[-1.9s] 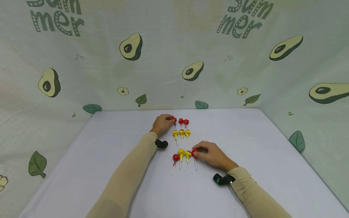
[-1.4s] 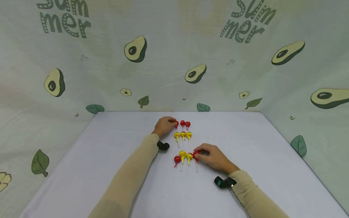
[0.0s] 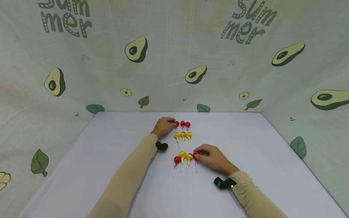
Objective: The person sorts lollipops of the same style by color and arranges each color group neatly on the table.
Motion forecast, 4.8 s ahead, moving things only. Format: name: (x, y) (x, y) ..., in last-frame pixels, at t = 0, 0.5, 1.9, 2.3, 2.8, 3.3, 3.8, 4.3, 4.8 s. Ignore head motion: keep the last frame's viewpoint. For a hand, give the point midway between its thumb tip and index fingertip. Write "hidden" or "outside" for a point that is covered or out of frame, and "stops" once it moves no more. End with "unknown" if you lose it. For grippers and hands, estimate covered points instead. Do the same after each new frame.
red lollipop: (196, 155) (196, 155) (196, 156) (196, 155) (197, 153) (198, 151) (199, 149) (201, 146) (201, 146)
left hand: (176, 123) (176, 123) (173, 146) (177, 153) (178, 157) (178, 159) stops
right hand: (196, 156) (196, 156) (196, 156) (196, 156) (198, 153) (199, 151) (200, 150) (201, 147) (201, 146)

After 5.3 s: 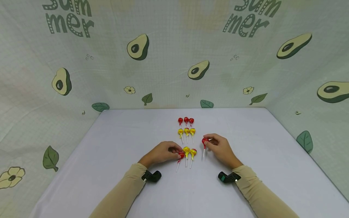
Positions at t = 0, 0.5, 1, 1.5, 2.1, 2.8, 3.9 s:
red lollipop: (205, 141) (206, 140) (206, 135) (206, 131) (205, 128) (204, 126) (202, 122)
right hand: (206, 141) (206, 141) (207, 135) (208, 130) (207, 126) (206, 124) (204, 120)

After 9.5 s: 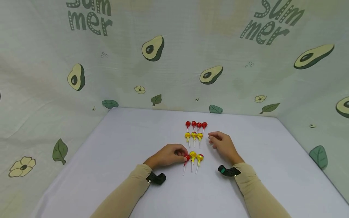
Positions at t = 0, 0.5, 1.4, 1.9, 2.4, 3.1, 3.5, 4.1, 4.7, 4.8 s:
red lollipop: (187, 157) (187, 156) (187, 154) (187, 153) (186, 153) (183, 145) (181, 137) (180, 128) (181, 125) (181, 125)
left hand: (189, 160) (188, 157) (188, 156) (188, 154) (188, 154) (185, 147) (182, 138) (181, 129) (181, 126) (181, 125)
right hand: (211, 137) (210, 144) (203, 158) stops

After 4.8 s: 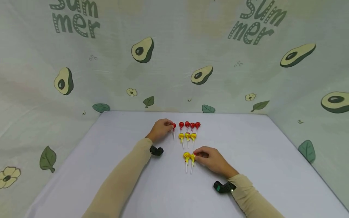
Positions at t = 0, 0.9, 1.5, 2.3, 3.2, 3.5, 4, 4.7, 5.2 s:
left hand: (173, 126) (176, 122) (177, 123) (176, 123) (175, 123) (173, 122) (172, 129) (177, 143) (183, 149)

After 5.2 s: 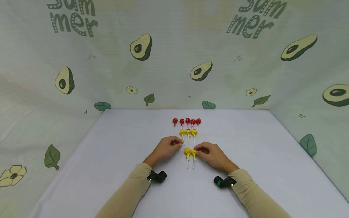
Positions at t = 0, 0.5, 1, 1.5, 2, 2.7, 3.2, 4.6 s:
yellow lollipop: (194, 153) (194, 153) (194, 153) (194, 153) (196, 151) (197, 148) (198, 143) (203, 129)
left hand: (183, 146) (187, 150) (189, 152) stops
right hand: (196, 153) (196, 153) (195, 154) (196, 154) (197, 153) (198, 149) (199, 144) (205, 129)

